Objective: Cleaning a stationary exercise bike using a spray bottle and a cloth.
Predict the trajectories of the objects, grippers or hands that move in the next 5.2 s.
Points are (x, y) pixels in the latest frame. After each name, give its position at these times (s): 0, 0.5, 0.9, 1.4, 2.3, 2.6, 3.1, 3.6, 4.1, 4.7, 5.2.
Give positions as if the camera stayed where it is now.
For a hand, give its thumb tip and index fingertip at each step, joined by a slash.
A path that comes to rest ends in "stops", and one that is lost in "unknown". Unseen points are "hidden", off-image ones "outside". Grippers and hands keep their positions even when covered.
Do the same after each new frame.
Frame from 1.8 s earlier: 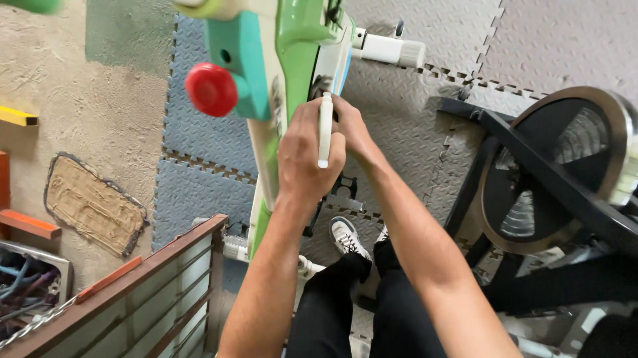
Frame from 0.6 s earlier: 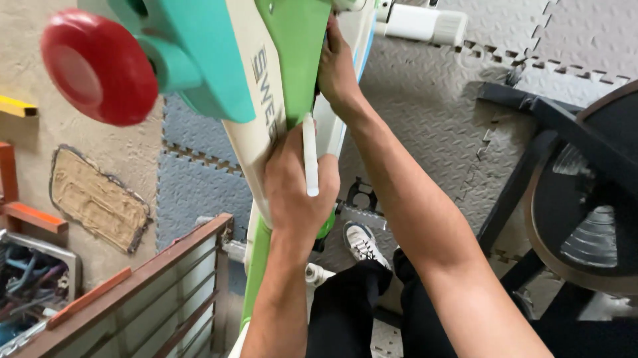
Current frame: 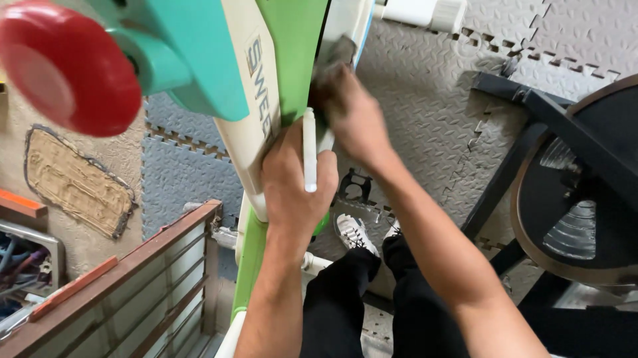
green spray bottle with white nozzle: (312, 175) (318, 166) (339, 128) (351, 109) (357, 105) (354, 88) (364, 85) (358, 99) (342, 147) (355, 131) (355, 122)
dirty multicolored cloth: (332, 70) (339, 40) (345, 65) (358, 20) (365, 53) outside outside outside (351, 82) (355, 72) (365, 22)
left hand: (318, 150)/(310, 116) (326, 145)/(326, 113) (346, 95)/(349, 76) (364, 64)/(358, 49) (371, 37)/(343, 29) (375, 27)/(368, 37) (384, 30)/(361, 32) (374, 30)/(366, 41) (344, 114)/(338, 80) (368, 83)/(350, 65) (371, 67)/(350, 41)
right hand: (344, 97)/(338, 63) (333, 70)/(336, 38) (315, 105)/(342, 61) (372, 2)/outside (380, 24)/(368, 23) outside outside (360, 22)/outside (344, 99)/(345, 80) (339, 108)/(352, 78) (375, 2)/outside

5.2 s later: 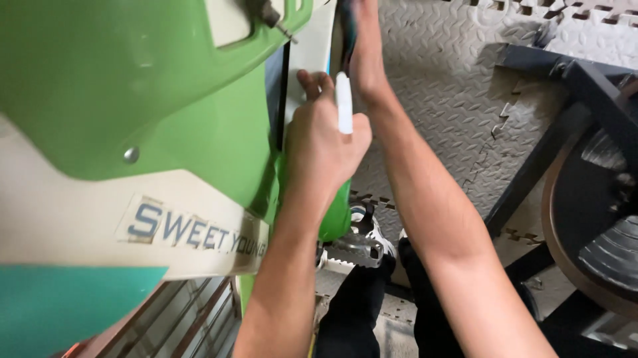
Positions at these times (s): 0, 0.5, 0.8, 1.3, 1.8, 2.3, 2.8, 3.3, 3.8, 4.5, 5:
green spray bottle with white nozzle: (337, 179) (336, 170) (334, 180) (322, 252) (316, 307) (335, 316) (332, 320) (331, 330) (330, 335) (324, 324) (331, 320)
dirty multicolored cloth: (347, 30) (355, 75) (354, 43) (333, 112) (342, 197) (366, 232) (328, 257) (331, 264) (321, 274) (333, 269) (360, 292)
black bike pedal with toe cage: (355, 242) (355, 242) (355, 242) (355, 242) (355, 242) (355, 242) (355, 242) (328, 237) (330, 249) (336, 248) (342, 251)
left hand: (350, 115)/(322, 77) (349, 106)/(323, 79) (349, 110)/(322, 86) (330, 207)/(315, 158) (326, 272)/(318, 235) (330, 296)/(312, 267) (322, 299)/(321, 259) (316, 303)/(323, 283) (321, 313)/(315, 265) (321, 298)/(320, 264) (323, 291)/(324, 257)
right hand: (355, 7)/outside (363, 25)/(338, 20) (352, 37)/(321, 41) (318, 134)/(322, 127) (331, 200)/(330, 186) (358, 248)/(376, 218) (327, 269)/(329, 248) (332, 280)/(330, 258) (328, 291)/(320, 282) (348, 294)/(328, 276) (374, 304)/(359, 292)

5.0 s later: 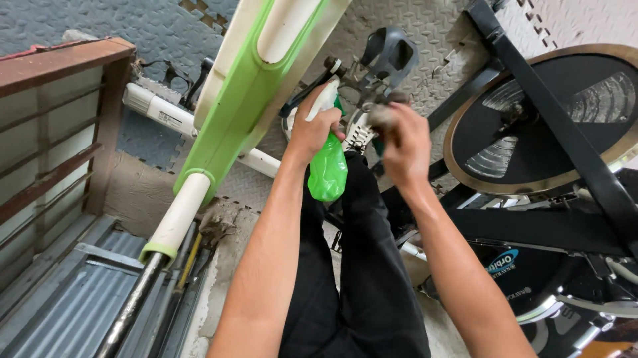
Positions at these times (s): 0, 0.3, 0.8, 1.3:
green spray bottle with white nozzle: (327, 151) (325, 149) (340, 147) (336, 167)
dirty multicolored cloth: (384, 114) (433, 50) (398, 73) (387, 145)
black bike pedal with toe cage: (385, 64) (385, 64) (375, 80) (374, 107)
left hand: (336, 115)/(339, 85) (340, 113)/(342, 85) (362, 123)/(358, 69) (350, 140)/(366, 101)
right hand: (392, 128)/(387, 111) (444, 56)/(435, 46) (392, 72)/(391, 66) (412, 128)/(393, 134)

